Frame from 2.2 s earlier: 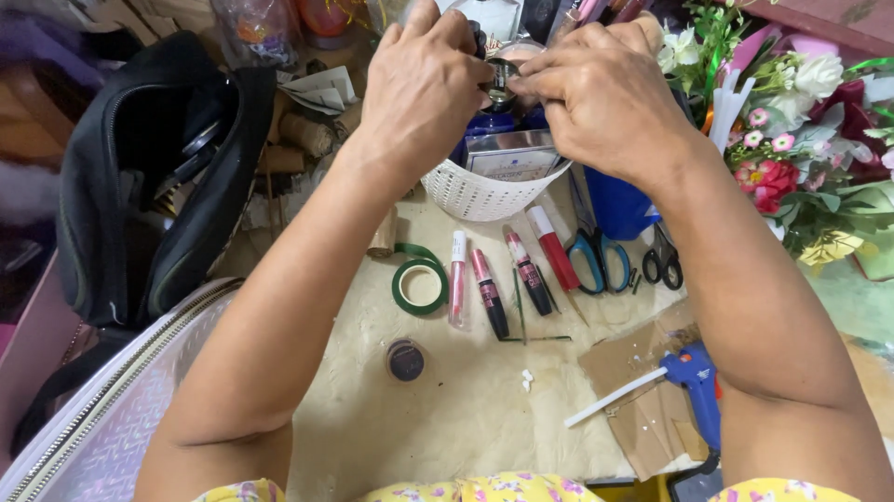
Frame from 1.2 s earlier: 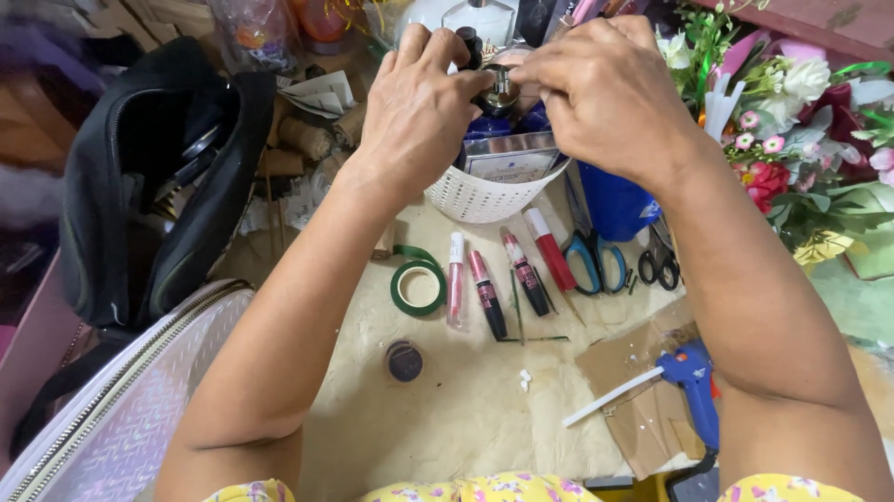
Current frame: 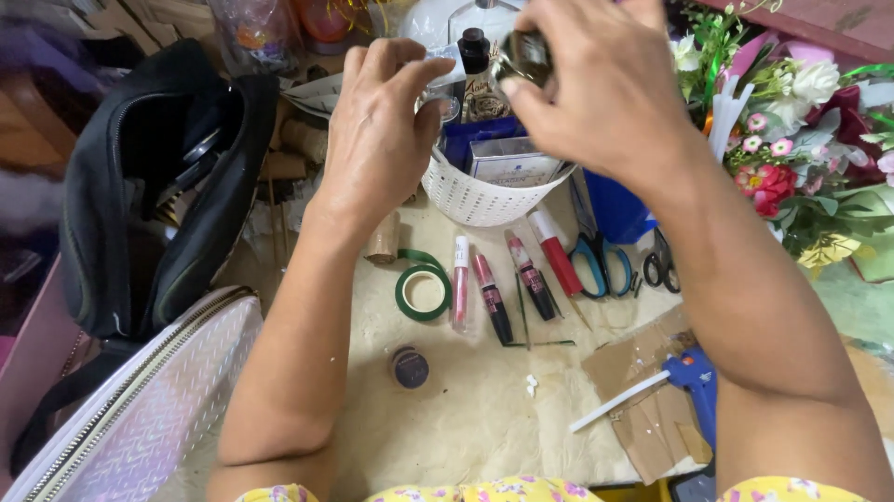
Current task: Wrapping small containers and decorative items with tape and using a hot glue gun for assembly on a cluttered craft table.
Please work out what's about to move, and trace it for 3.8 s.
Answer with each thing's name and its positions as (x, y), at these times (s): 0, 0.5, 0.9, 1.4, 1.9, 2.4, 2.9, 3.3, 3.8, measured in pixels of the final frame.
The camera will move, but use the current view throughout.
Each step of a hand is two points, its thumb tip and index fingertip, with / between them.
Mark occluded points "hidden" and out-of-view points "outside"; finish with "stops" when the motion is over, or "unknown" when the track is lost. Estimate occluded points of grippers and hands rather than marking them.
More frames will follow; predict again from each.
blue hot glue gun: (694, 379) (694, 379) (694, 379) (705, 372) (725, 381) (821, 183) (536, 55) (518, 76) (522, 71)
small dark green round jar: (525, 59) (449, 392) stops
taped brown cardboard roll: (483, 105) (496, 105) (505, 105) (516, 105) (488, 99) (443, 90) (418, 113) stops
left hand: (438, 100)/(446, 59) (485, 94)/(488, 106) (487, 85)/(525, 102) (460, 93)/(534, 107) unknown
right hand: (504, 90)/(518, 48) (469, 401)/(451, 377) (515, 424)/(498, 390) (686, 407)/(735, 406) (735, 417)/(734, 399) (820, 239)/(786, 217) (539, 90)/(577, 121) (515, 100)/(573, 144) (519, 98)/(563, 127)

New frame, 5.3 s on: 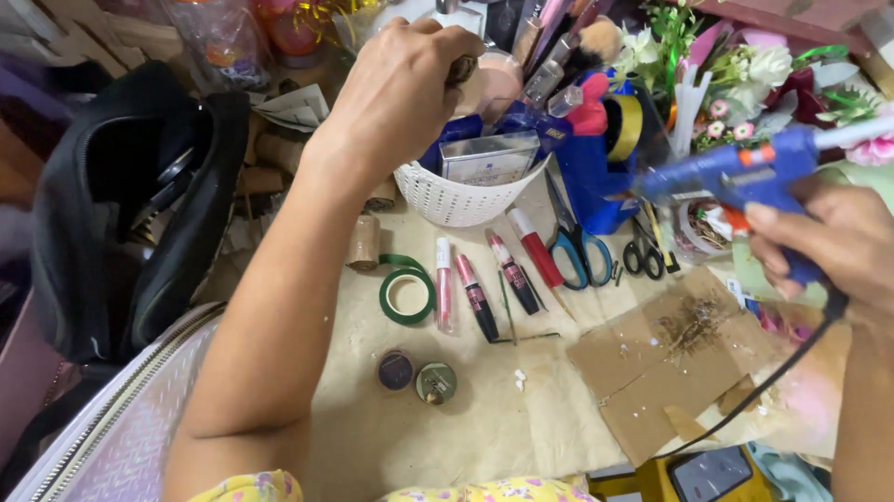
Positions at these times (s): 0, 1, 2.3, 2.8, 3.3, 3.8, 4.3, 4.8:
blue hot glue gun: (747, 177) (784, 242) (757, 251) (750, 277) (717, 294) (777, 321) (673, 332) (685, 356)
taped brown cardboard roll: (464, 77) (464, 108) hidden (455, 105) stops
left hand: (445, 76)/(471, 50) (438, 81)/(435, 107) (436, 87)/(447, 106) (613, 265)/(611, 250) (644, 300)/(636, 303) (566, 307)/(565, 303) (544, 299)/(535, 296) (592, 347)/(589, 326)
right hand: (747, 213)/(739, 217) (786, 269)/(798, 303) (759, 279)/(759, 288) (747, 311)/(735, 306) (708, 324)/(689, 329) (752, 342)/(772, 336) (666, 359)/(707, 353) (627, 343)/(620, 348)

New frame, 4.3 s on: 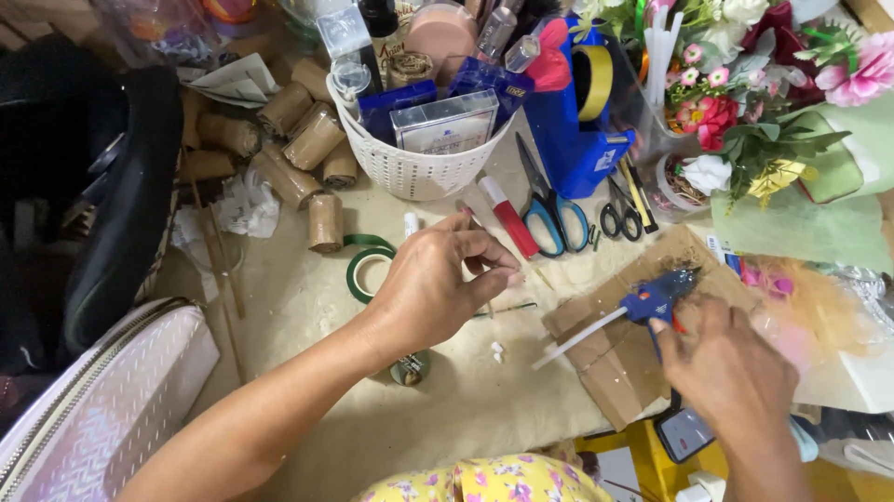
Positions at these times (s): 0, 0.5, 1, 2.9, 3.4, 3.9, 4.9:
blue hot glue gun: (657, 298) (650, 323) stops
left hand: (520, 276)/(511, 273) (571, 322)/(566, 301) (552, 261)/(563, 246) (591, 452)/(575, 445) (665, 316)/(668, 290) (622, 257)/(631, 242) (592, 282)/(606, 239)
right hand: (651, 326)/(693, 317) (607, 316)/(600, 321) (586, 300)/(582, 281) unknown

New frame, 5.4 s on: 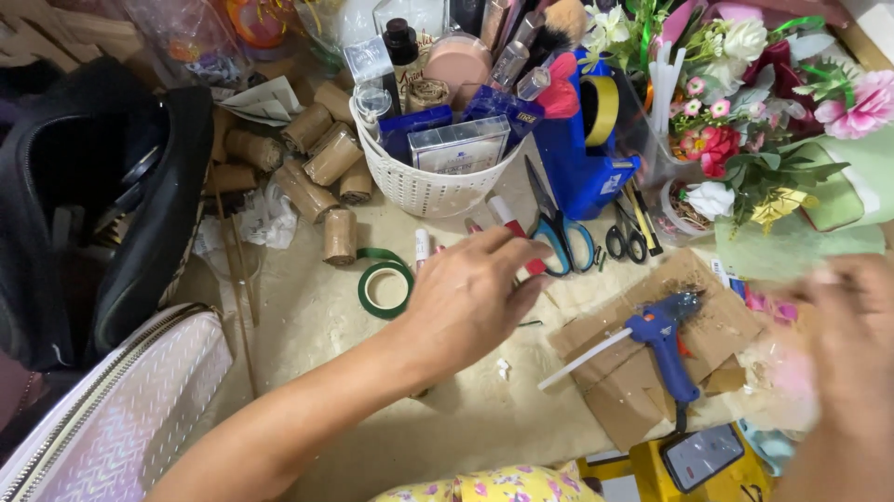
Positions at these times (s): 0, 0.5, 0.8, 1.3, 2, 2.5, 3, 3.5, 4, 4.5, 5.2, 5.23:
left hand: (547, 276)/(543, 254) (440, 169)/(436, 131) (442, 184)/(443, 149) (326, 182)/(301, 93) (384, 199)/(361, 87) (387, 180)/(375, 94) (394, 180)/(381, 106) (396, 182)/(382, 97) (392, 176)/(366, 83) (383, 158)/(363, 69) (376, 163)/(331, 64) (378, 164)/(332, 67)

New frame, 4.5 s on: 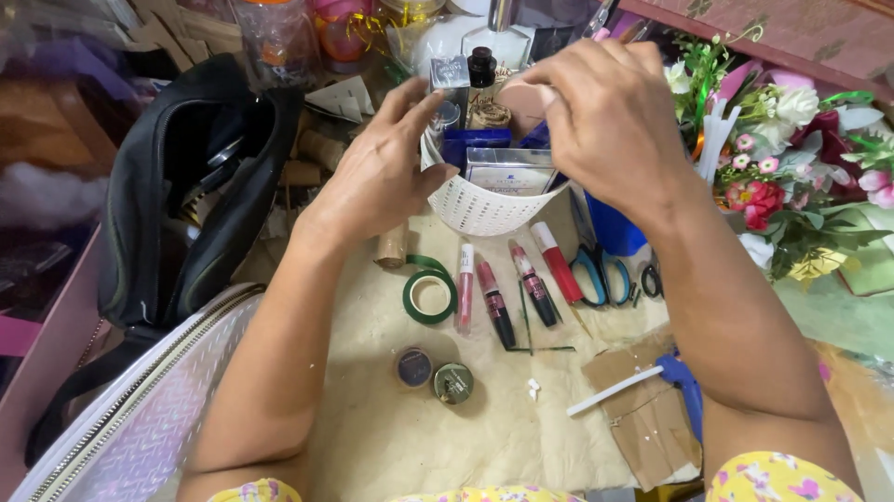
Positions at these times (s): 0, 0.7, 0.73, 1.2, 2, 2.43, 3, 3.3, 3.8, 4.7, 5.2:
blue hot glue gun: (677, 376) (677, 376) (677, 376) (677, 376) (677, 376) (677, 376) (677, 376) (677, 376) (677, 376) (727, 371) (823, 284)
left hand: (448, 174)/(445, 93) (438, 178)/(411, 85) (439, 180)/(411, 88) (455, 183)/(423, 109) (468, 186)/(427, 121) (465, 184)/(429, 122) (464, 150)/(429, 106) (532, 192)/(513, 126) (534, 199)/(503, 120) (513, 162)/(494, 132) (471, 132)/(465, 152)
right hand: (544, 92)/(526, 84) (473, 143)/(480, 131) (474, 143)/(481, 133) (482, 148)/(484, 146) (488, 111)/(508, 146) (476, 129)/(509, 163) (512, 103)/(511, 125) (628, 171)/(594, 155) (710, 368)/(725, 391) (721, 407)/(735, 396) (829, 324)/(788, 298)

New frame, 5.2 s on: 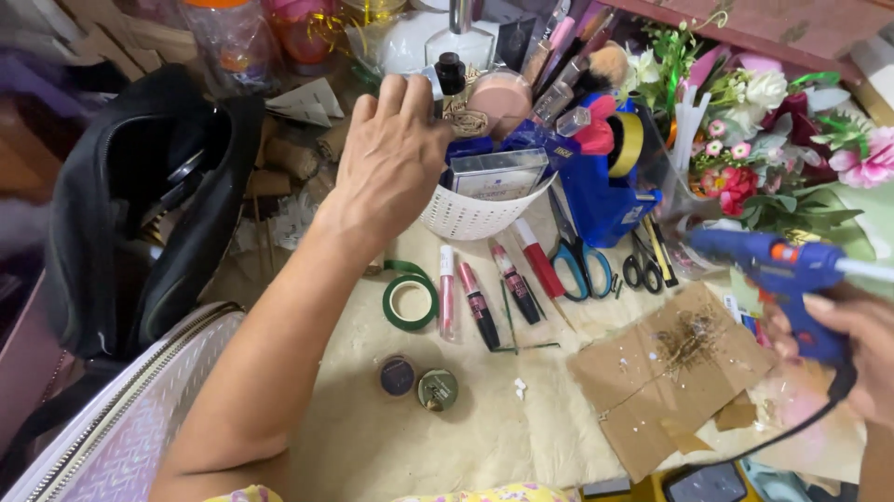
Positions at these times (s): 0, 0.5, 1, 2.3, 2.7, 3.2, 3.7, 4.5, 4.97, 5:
blue hot glue gun: (785, 272) (573, 59) (498, 54) (515, 60) (498, 46) (532, 71) (556, 77) (662, 353) (650, 363) (650, 362)
left hand: (433, 132)/(430, 153) (415, 141)/(426, 141) (424, 146)/(419, 132) (396, 138)/(426, 138) (399, 139)/(430, 134) (395, 138)/(428, 132) (419, 135)/(424, 130) (443, 371)/(447, 358) (457, 310)/(450, 311) (457, 282)/(453, 273)
right hand: (799, 306)/(759, 281) (574, 100)/(579, 118) (510, 84)/(533, 100) (530, 85)/(568, 113) (511, 80)/(524, 83) (541, 96)/(560, 114) (559, 105)/(591, 90) (669, 398)/(700, 363) (663, 371)/(703, 338) (663, 370)/(702, 335)

